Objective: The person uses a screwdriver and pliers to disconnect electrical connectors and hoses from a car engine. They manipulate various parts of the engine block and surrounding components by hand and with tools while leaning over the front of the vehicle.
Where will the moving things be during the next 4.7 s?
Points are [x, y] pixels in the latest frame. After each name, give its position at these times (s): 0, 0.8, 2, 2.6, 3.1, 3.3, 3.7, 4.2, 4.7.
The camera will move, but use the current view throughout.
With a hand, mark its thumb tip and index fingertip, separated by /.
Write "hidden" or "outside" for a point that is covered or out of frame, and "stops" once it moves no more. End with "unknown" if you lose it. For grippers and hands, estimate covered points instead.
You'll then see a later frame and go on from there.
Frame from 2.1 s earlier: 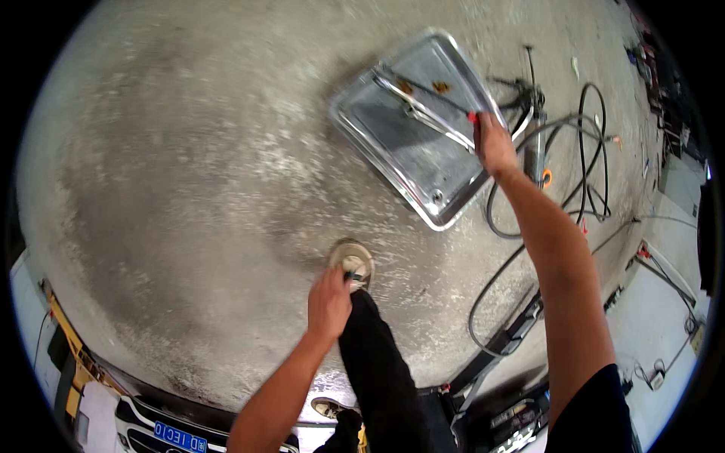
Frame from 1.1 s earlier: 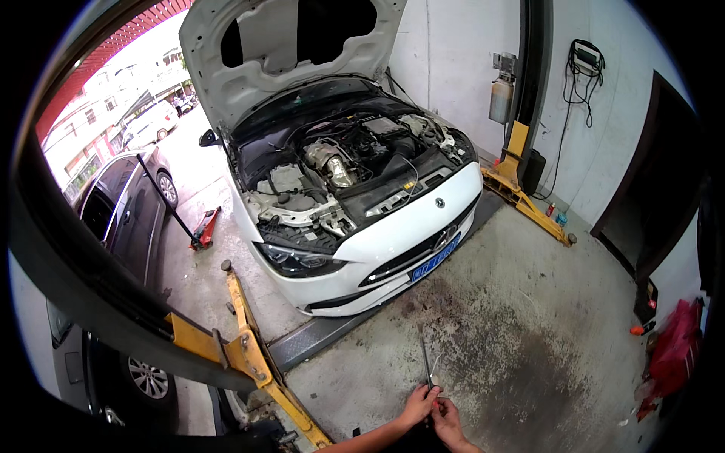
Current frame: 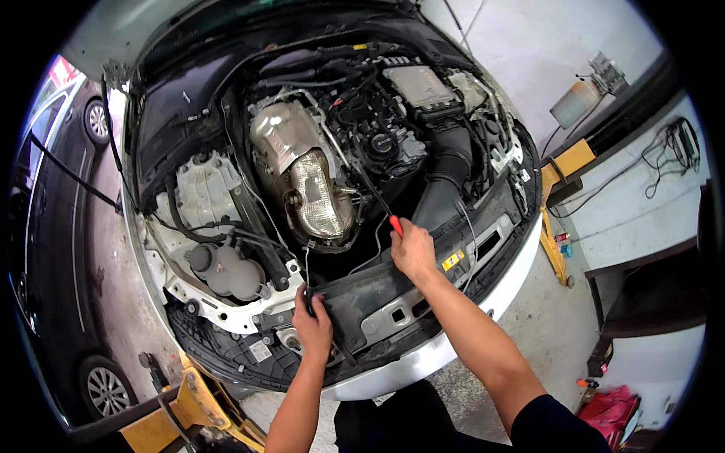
red-handled long pry screwdriver: [379, 200] [379, 192] [380, 109] [371, 117] [374, 121] [375, 124] [374, 127] [376, 128] [371, 111]
hook pick with black and blue handle: [308, 289] [323, 281] [326, 287] stops
left hand: [315, 298]/[304, 284] [325, 288]/[315, 277] [329, 292]/[320, 278] stops
right hand: [395, 233]/[400, 228] [390, 211]/[395, 202] [406, 116]/[409, 118] [391, 129]/[394, 128] [393, 133]/[398, 134] [393, 136]/[398, 137] [394, 139]/[398, 140] [395, 140]/[398, 140] [398, 115]/[409, 121]

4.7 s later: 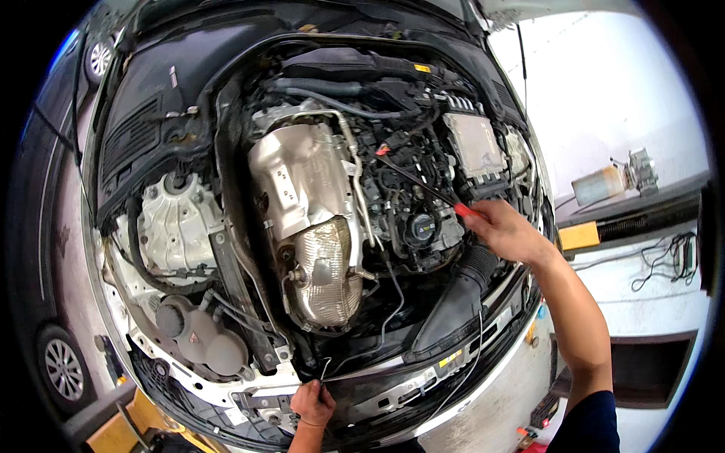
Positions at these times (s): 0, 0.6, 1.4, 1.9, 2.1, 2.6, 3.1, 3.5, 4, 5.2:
red-handled long pry screwdriver: [434, 191] [432, 416] [428, 383] outside outside outside outside [280, 398] [276, 401] [270, 421]
hook pick with black and blue handle: [321, 383] [310, 361] [419, 388] outside outside outside outside [481, 437] [553, 361] [469, 124]
thin grey wire strip: [479, 345] [479, 345] [478, 348] outside hidden hidden hidden hidden hidden hidden
left hand: [324, 387]/[316, 377] [314, 374]/[312, 365] [427, 392]/[416, 389] outside outside outside outside [290, 397]/[275, 393] [321, 402]/[286, 403] [314, 430]/[281, 426]
right hand: [470, 219]/[476, 224] [432, 442]/[436, 433] outside [470, 450]/[468, 449] [470, 450]/[470, 447] [480, 440]/[477, 434] outside [476, 437]/[476, 438] [552, 374]/[552, 363] [469, 129]/[472, 128]

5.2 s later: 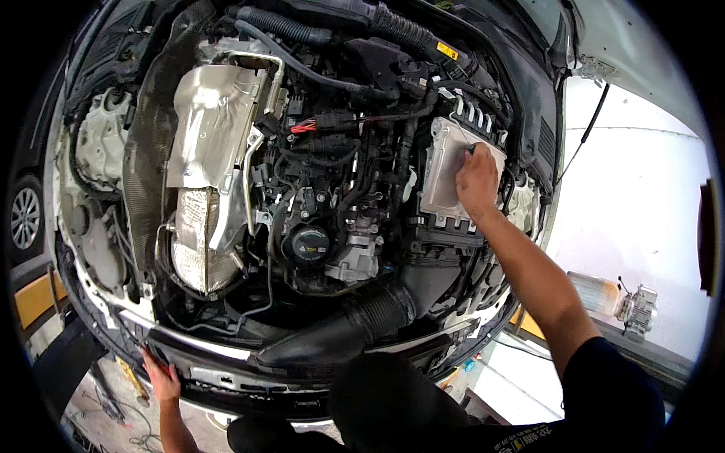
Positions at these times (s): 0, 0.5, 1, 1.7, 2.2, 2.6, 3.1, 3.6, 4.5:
red-handled long pry screwdriver: [136, 340] [127, 328] [126, 343] [175, 211] [205, 187] [102, 301] [96, 432] [196, 439] [306, 142]
hook pick with black and blue handle: [470, 148] [454, 154] [446, 154] [350, 128] [345, 131] [467, 157] [453, 171] [464, 271] [298, 167]
left hand: [169, 367]/[142, 348] [165, 357]/[134, 333] [155, 372]/[130, 365] [155, 277]/[151, 273] [180, 223]/[175, 238] [113, 352]/[131, 364] outside outside [331, 239]/[315, 235]
right hand: [466, 154]/[471, 156] [453, 161]/[458, 158] [441, 160]/[446, 148] [361, 131]/[366, 138] [354, 139]/[360, 132] [458, 168]/[471, 162] [448, 184]/[452, 181] [455, 278]/[457, 269] [315, 184]/[318, 164]

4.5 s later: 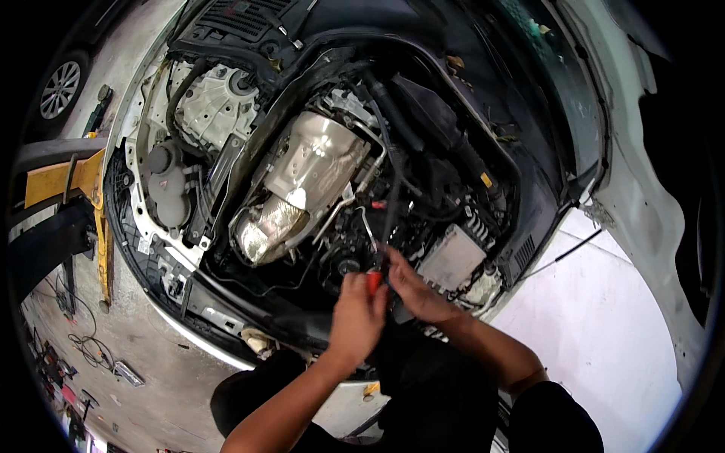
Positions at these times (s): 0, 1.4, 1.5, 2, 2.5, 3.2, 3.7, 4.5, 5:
red-handled long pry screwdriver: [385, 238] [425, 237] [423, 233] [425, 230] [432, 220] [420, 226] [427, 224] [428, 194] [422, 210]
hook pick with black and blue handle: [377, 249] [367, 194] [374, 191] [377, 194] [380, 211] [377, 219] [373, 227] stops
left hand: [381, 291]/[372, 283] [375, 201]/[360, 188] [383, 199]/[366, 188] [368, 199]/[367, 203] [376, 213]/[369, 199] [373, 229]/[363, 198] [367, 238]/[362, 206] stops
right hand: [388, 272]/[383, 244] [432, 241]/[421, 251] [426, 231]/[419, 240] [420, 225]/[410, 223] [420, 219]/[418, 223] [411, 222]/[410, 227] [416, 220]/[416, 224] [423, 197]/[428, 202] [416, 212]/[417, 214]

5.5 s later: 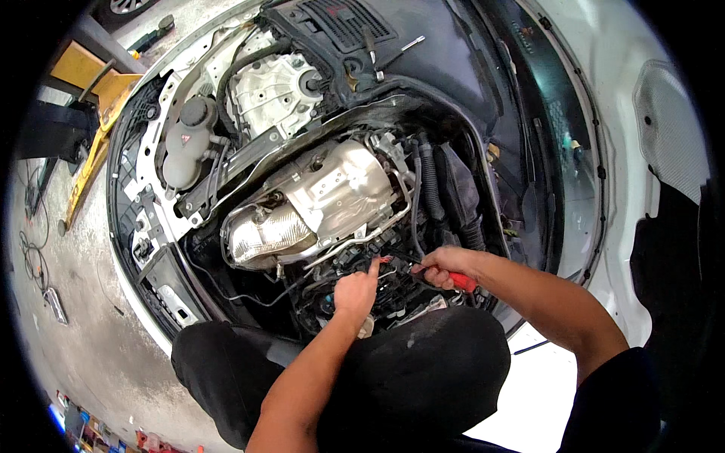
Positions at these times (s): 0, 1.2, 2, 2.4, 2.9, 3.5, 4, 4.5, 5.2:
red-handled long pry screwdriver: [428, 268] [441, 277] [440, 270] [440, 274] [434, 265] [430, 279] [443, 278] [451, 267] [458, 266]
hook pick with black and blue handle: [379, 279] [392, 278] [394, 256] [401, 254] [398, 261] [401, 260] [406, 252] [410, 248] [413, 246]
left hand: [364, 284]/[374, 255] [394, 283]/[380, 246] [404, 251]/[385, 242] [401, 238]/[394, 236] [402, 250]/[395, 247] [403, 248]/[397, 246] [404, 247]/[394, 247] [406, 242]/[395, 245] [411, 240]/[396, 245]
right hand: [421, 265]/[416, 272] [428, 268]/[428, 284] [432, 266]/[434, 281] [434, 271]/[445, 284] [435, 273]/[446, 283] [436, 295]/[437, 292] [445, 286]/[443, 271] [450, 276]/[452, 268] [454, 275]/[449, 271]

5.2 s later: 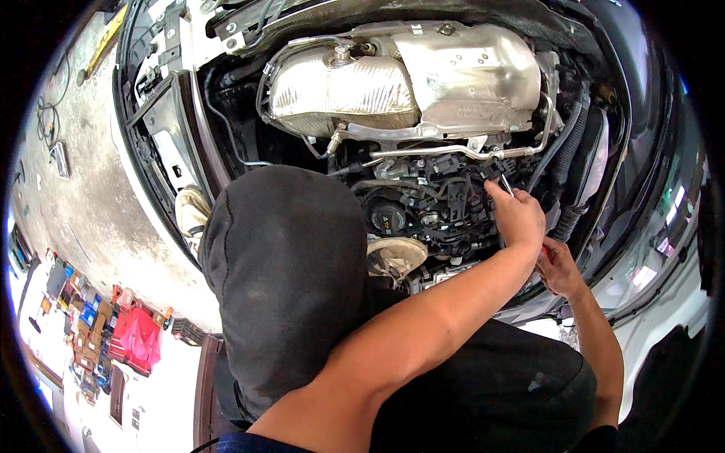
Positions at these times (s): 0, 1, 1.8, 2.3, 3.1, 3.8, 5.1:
red-handled long pry screwdriver: [540, 246] [525, 274] [468, 239] [203, 56] [154, 57] [156, 59] hidden
hook pick with black and blue handle: [512, 195] [501, 197] [467, 163] [553, 191] [537, 154] [516, 146] [434, 194]
left hand: [515, 187]/[490, 181] [509, 194]/[489, 184] [494, 190]/[494, 169] outside/[236, 6] [154, 2]/[137, 11] outside/[139, 9] unknown
right hand: [533, 253]/[527, 243] [525, 277]/[521, 279] [507, 274]/[487, 244] [557, 212]/[561, 201] [546, 176]/[547, 164] [521, 152]/[524, 149] [434, 212]/[439, 191]

